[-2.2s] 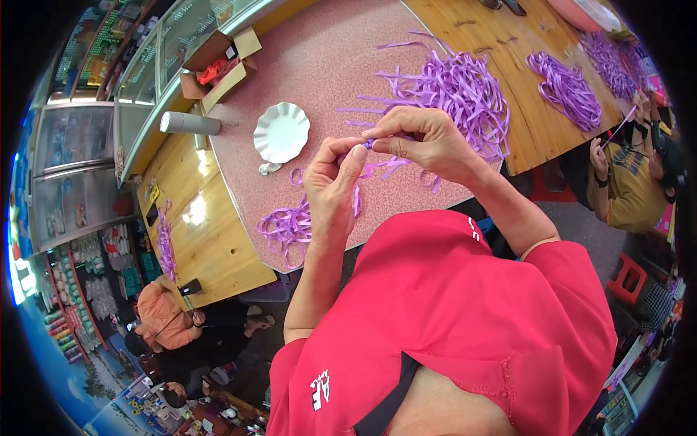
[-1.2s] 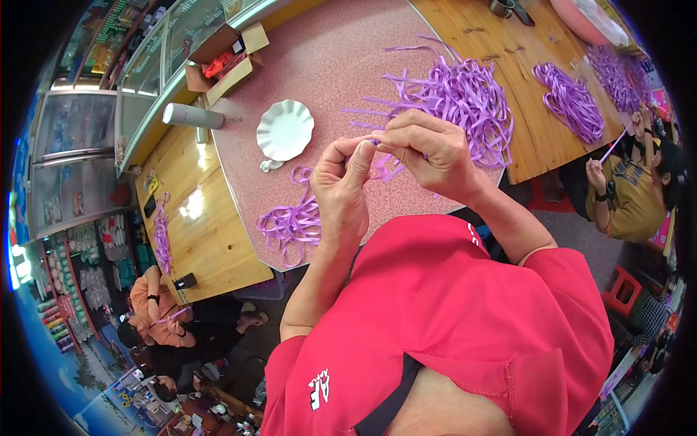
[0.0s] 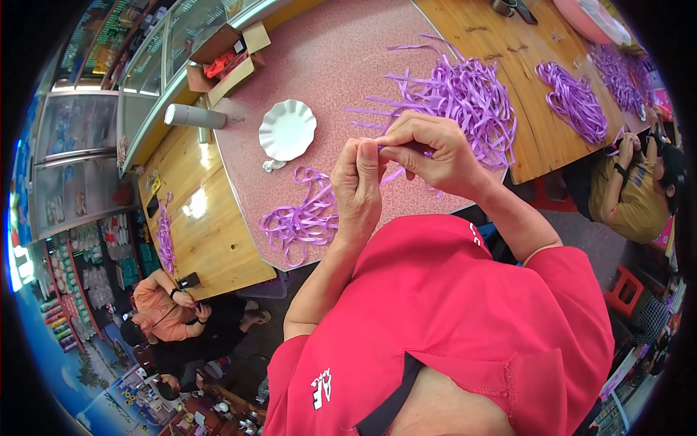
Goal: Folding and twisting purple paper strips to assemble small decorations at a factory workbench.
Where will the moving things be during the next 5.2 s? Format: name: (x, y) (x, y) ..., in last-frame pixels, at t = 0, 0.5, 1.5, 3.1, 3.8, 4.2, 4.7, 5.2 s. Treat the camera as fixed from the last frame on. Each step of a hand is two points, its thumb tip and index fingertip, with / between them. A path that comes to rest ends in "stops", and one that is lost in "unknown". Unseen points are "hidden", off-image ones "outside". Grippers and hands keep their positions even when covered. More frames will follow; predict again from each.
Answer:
small bunch of purple ribbon strips: (297, 221) (297, 221) (297, 221) (314, 214) (288, 219) (191, 234) stops
purple ribbon strip: hidden hidden hidden (389, 175) (392, 177) (393, 175) (404, 165) (388, 152)
left hand: (363, 142)/(382, 156) (366, 154)/(380, 169) (367, 149)/(378, 171) (286, 207)/(255, 214) (261, 223)/(259, 217) (184, 249)/(175, 249) (373, 153)/(368, 146) (385, 156)/(383, 152)
right hand: (387, 153)/(381, 144) (386, 158)/(381, 153) (391, 157)/(382, 152) (395, 170)/(390, 162) (395, 189)/(391, 183) (398, 184)/(395, 178) (415, 150)/(414, 149) (389, 152)/(381, 138)

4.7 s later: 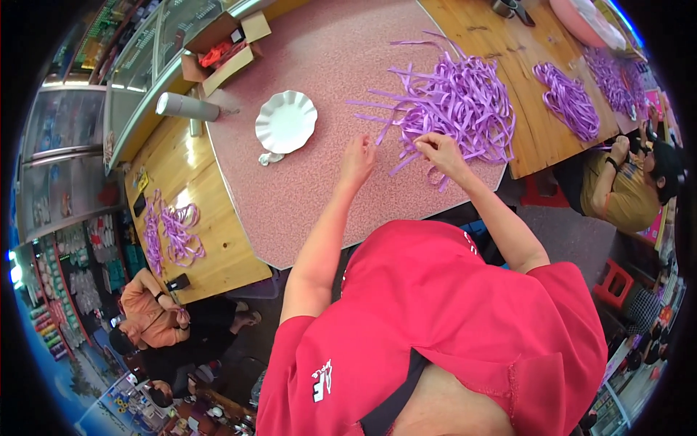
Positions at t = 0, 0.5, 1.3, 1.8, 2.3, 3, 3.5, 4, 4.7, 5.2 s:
purple ribbon strip: (407, 159) (393, 145) (361, 152) (361, 139) (374, 143) (378, 148) (382, 150) (379, 165) (368, 147) (374, 143)
left hand: (374, 147)/(369, 140) (390, 150)/(388, 145) (299, 140)/(285, 129) (363, 149)/(364, 128) (367, 150)/(368, 137) (377, 156)/(377, 144) (379, 155)/(377, 147) (372, 173)/(366, 170) (337, 156)/(331, 151) (367, 165)/(357, 140)
right hand: (419, 144)/(417, 143) (396, 145)/(388, 130) (362, 151)/(364, 156) (364, 137)/(366, 142) (378, 144)/(380, 148) (381, 146)/(386, 151) (384, 149)/(384, 153) (392, 162)/(392, 151) (378, 150)/(377, 146) (400, 139)/(398, 136)

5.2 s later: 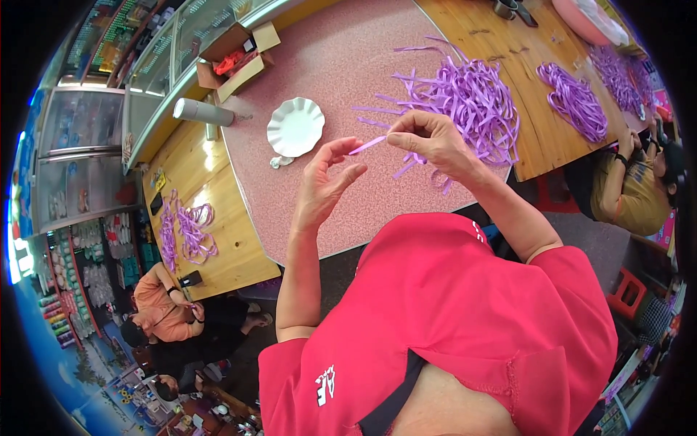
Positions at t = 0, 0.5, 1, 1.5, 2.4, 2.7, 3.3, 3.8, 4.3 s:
purple ribbon strip: (369, 144) (378, 139) (372, 149) (364, 147) (348, 130) (361, 132) (352, 147) (354, 141) (360, 137)
left hand: (363, 164)/(355, 142) (360, 156)/(358, 145) (358, 158)/(358, 150) (370, 154)/(362, 144) (339, 142)/(337, 135) (364, 157)/(365, 149) (338, 141)/(345, 139) (351, 145)/(354, 140) (358, 142)/(357, 143)
right hand: (393, 140)/(392, 137) (400, 136)/(398, 131) (376, 155)/(370, 146) (379, 147)/(376, 145) (366, 139)/(365, 142) (365, 134)/(368, 145) (360, 149)/(358, 145) (365, 148)/(363, 141) (367, 133)/(365, 138)

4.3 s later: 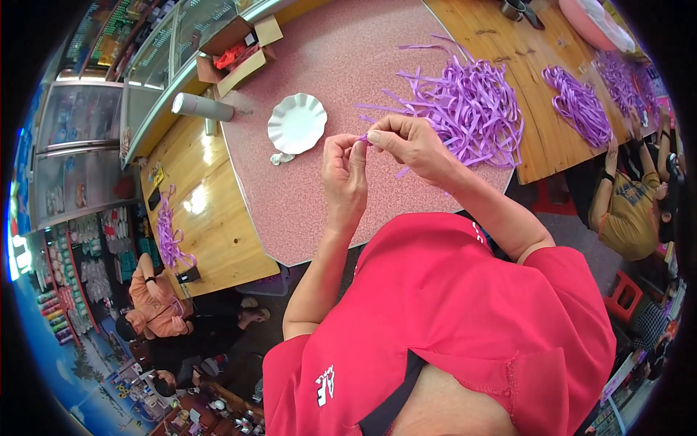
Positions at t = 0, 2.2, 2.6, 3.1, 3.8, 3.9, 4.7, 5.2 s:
purple ribbon strip: (364, 138) (369, 140) (370, 141) (375, 144) stops
left hand: (362, 143)/(360, 144) (361, 141)/(362, 142) (363, 141)/(372, 143) (368, 142)/(374, 145) stops
right hand: (372, 134)/(370, 139) (377, 145)/(373, 138) (380, 144)/(377, 139) (382, 146)/(382, 141) (384, 145)/(375, 140) (384, 145)/(377, 141) stops

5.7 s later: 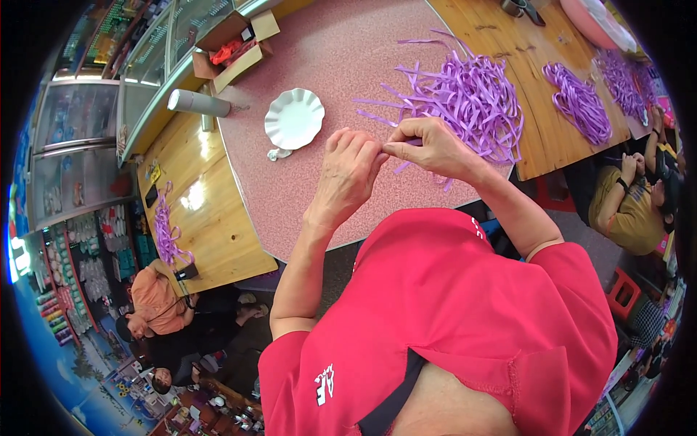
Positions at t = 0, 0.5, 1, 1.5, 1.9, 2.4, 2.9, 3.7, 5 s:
purple ribbon strip: (384, 146) (416, 127) (385, 133) (386, 138) (383, 130) (387, 135) (371, 155) (366, 157) (371, 146)
left hand: (384, 158)/(378, 144) (309, 160)/(322, 165) (378, 143)/(378, 130) (375, 142)/(380, 140) (389, 148)/(394, 136) (344, 158)/(348, 157) (340, 165)/(342, 168) (355, 154)/(357, 160) (367, 152)/(367, 142)
right hand: (390, 148)/(393, 149) (422, 122)/(427, 130) (400, 132)/(402, 141) (400, 135)/(402, 144) (400, 128)/(397, 141) (502, 61)/(490, 62) (429, 91)/(431, 70) (375, 162)/(369, 146) (375, 148)/(374, 147)

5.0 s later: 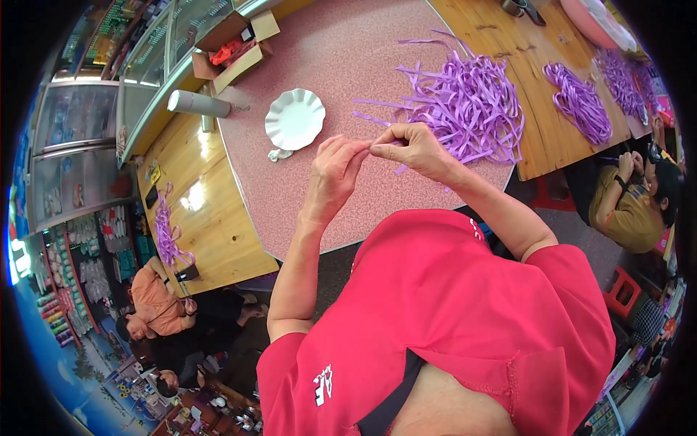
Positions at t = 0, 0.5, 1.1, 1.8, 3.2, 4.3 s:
purple ribbon strip: (371, 147) (361, 147) (363, 138) (360, 136) (363, 134) (367, 140)
left hand: (368, 154)/(367, 143) (352, 156)/(354, 154) (368, 153)/(364, 150) (349, 140)/(354, 137) (362, 139)/(355, 136) (361, 143)/(358, 142)
right hand: (375, 149)/(374, 148) (377, 143)/(375, 139) (368, 137)/(373, 149) (367, 139)/(363, 137) (374, 131)/(373, 140) (376, 146)/(374, 137)

